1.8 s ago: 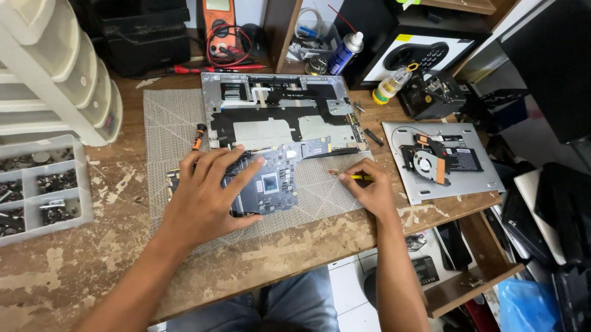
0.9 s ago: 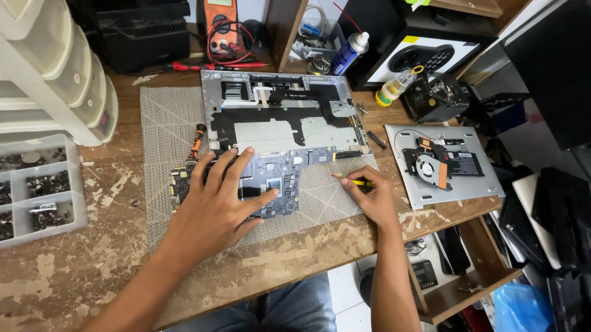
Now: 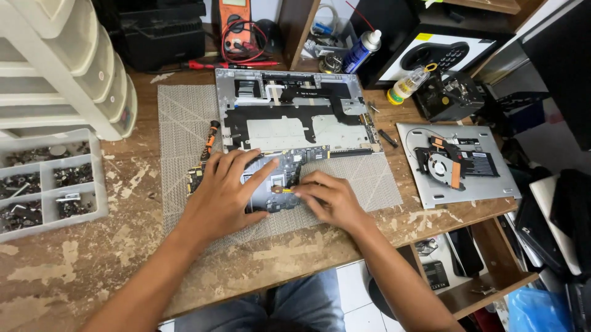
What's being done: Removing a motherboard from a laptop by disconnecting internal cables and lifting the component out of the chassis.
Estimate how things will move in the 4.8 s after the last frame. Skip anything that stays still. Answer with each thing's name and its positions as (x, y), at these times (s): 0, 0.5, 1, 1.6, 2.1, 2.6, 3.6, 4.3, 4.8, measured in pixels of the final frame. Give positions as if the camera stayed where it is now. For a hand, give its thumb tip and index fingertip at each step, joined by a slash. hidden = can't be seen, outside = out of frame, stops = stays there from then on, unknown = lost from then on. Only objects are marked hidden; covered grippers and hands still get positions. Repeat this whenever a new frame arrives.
yellow-handled brush: (290, 190) (291, 189) (289, 188) (296, 184) (326, 195) (329, 197) (330, 198) (330, 198) (337, 188)
left hand: (266, 214)/(278, 162) (266, 214)/(276, 165) (265, 213)/(276, 168) (264, 214)/(276, 172) (263, 213)/(279, 161) (289, 198)/(276, 147) (286, 184)/(271, 150) (285, 183)/(273, 151) (281, 179)/(271, 150)
right hand: (297, 191)/(292, 193) (299, 191)/(293, 192) (298, 190)/(294, 192) (304, 187)/(297, 187) (319, 198)/(324, 198) (318, 200)/(322, 200) (321, 201)/(323, 203) (321, 199)/(324, 201) (326, 189)/(329, 187)

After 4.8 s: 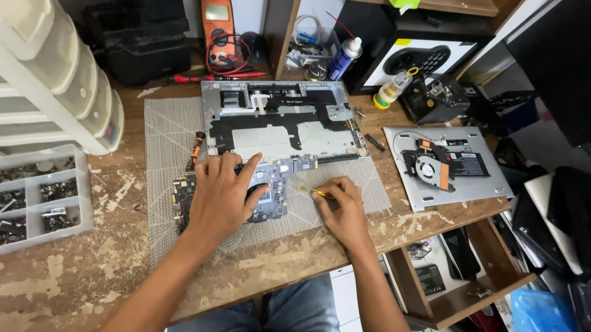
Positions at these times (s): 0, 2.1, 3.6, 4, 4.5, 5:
laptop motherboard: (251, 192) (246, 193) (242, 207) (242, 209) (239, 211) (238, 212)
dark gray cloth: hidden hidden (335, 250) (334, 251) (324, 252) (318, 245)
left hand: (266, 187)/(255, 159) (264, 189)/(257, 160) (264, 220)/(252, 174) (263, 219)/(247, 180) (259, 220)/(241, 183) (254, 226)/(249, 191)

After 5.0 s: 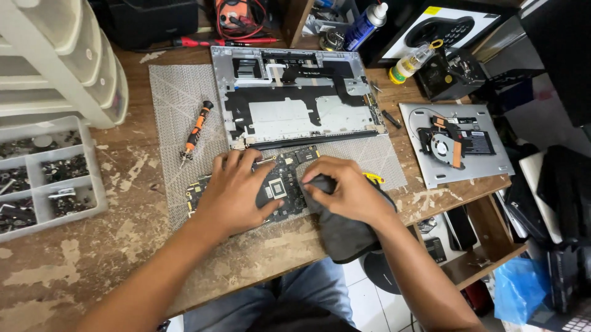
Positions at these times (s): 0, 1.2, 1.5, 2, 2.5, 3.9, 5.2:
dark gray cloth: (350, 221) (328, 216) (329, 215) (329, 216) (327, 217) (334, 215) outside
right hand: (305, 189)/(303, 183) (280, 194)/(281, 182) (279, 192)/(283, 181) (283, 191)/(277, 182) (284, 190)/(276, 181) (297, 186)/(299, 182) outside

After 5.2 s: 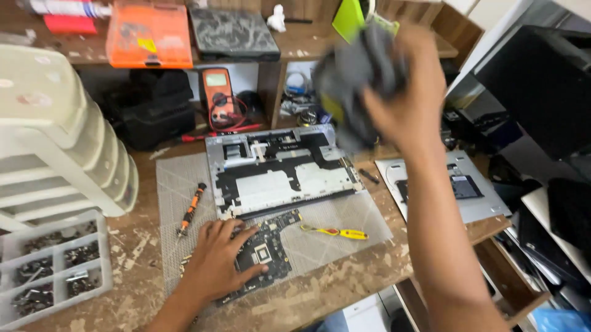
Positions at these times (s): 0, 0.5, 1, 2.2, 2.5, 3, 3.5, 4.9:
laptop motherboard: (248, 257) (249, 259) (248, 261) (326, 226) (325, 220) (345, 220) (364, 190) (306, 163)
yellow-handled brush: (340, 232) (340, 232) (341, 215) (393, 214) stops
dark gray cloth: (358, 83) (326, 49) hidden hidden hidden hidden hidden hidden
open silver laptop chassis: (280, 171) (280, 171) (280, 171) (282, 168) (282, 168) (273, 181) (268, 194) (268, 216)
left hand: (268, 269)/(256, 227) (255, 297)/(249, 228) (250, 306)/(252, 230) (272, 214)/(267, 198) (266, 226)/(264, 208) (274, 240)/(250, 226) (274, 282)/(247, 247) (313, 275)/(291, 245)
right hand: (369, 88)/(389, 49) (305, 204)/(312, 194) (346, 221)/(345, 218) (362, 244)/(364, 257) (361, 238)/(364, 252) (372, 243)/(384, 262) (391, 212)/(391, 216) (343, 165)/(339, 160)

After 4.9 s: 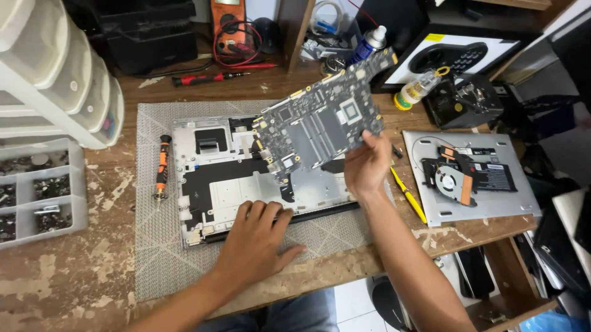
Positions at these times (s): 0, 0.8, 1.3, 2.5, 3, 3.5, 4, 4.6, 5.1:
laptop motherboard: (320, 123) (298, 114) (308, 117) (312, 121) (313, 122) (299, 125) (291, 122) (287, 125) (261, 141)
open silver laptop chassis: (266, 177) (272, 164) (270, 163) (263, 160) (261, 160) (266, 163) stops
left hand: (306, 250)/(287, 213) (309, 229)/(291, 206) (219, 186)/(218, 176) (206, 237)/(194, 188) (207, 236)/(195, 191) (214, 213)/(201, 175) (207, 195)/(198, 167) (206, 188)/(199, 160) (178, 168)/(169, 126)
right hand: (364, 132)/(361, 126) (334, 129)/(334, 129) (343, 144)/(338, 136) (346, 150)/(342, 132) (346, 153)/(346, 129) (335, 151)/(332, 133) (329, 147)/(324, 123) (325, 148)/(320, 129) (303, 166)/(295, 147)

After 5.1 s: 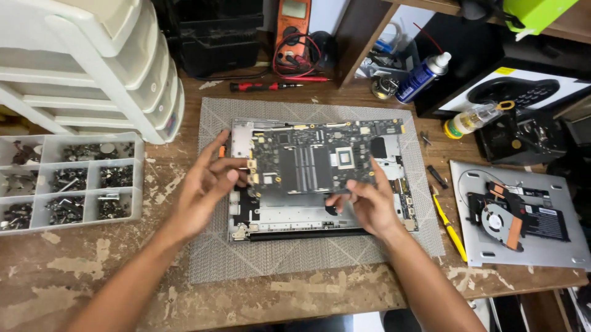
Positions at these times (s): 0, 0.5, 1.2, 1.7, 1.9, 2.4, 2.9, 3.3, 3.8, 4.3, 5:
laptop motherboard: (316, 160) (297, 177) (295, 189) (294, 191) (293, 193) (292, 195) (289, 193) (285, 194) (291, 193) stops
left hand: (235, 176)/(229, 134) (237, 199)/(237, 146) (239, 213)/(238, 163) (240, 221)/(238, 168) (238, 219)/(238, 166) (239, 221)/(239, 168) (234, 220)/(235, 164) (232, 220)/(233, 160) (243, 222)/(239, 164) (224, 172)/(238, 165) (226, 163)/(257, 156)
right hand: (354, 190)/(347, 168) (336, 185)/(342, 179) (341, 194)/(338, 191) (342, 204)/(334, 192) (343, 203)/(335, 195) (351, 196)/(342, 195) (375, 205)/(374, 194) (400, 189)/(400, 189) (360, 170)/(355, 155) (362, 175)/(357, 162) (365, 175)/(360, 163)

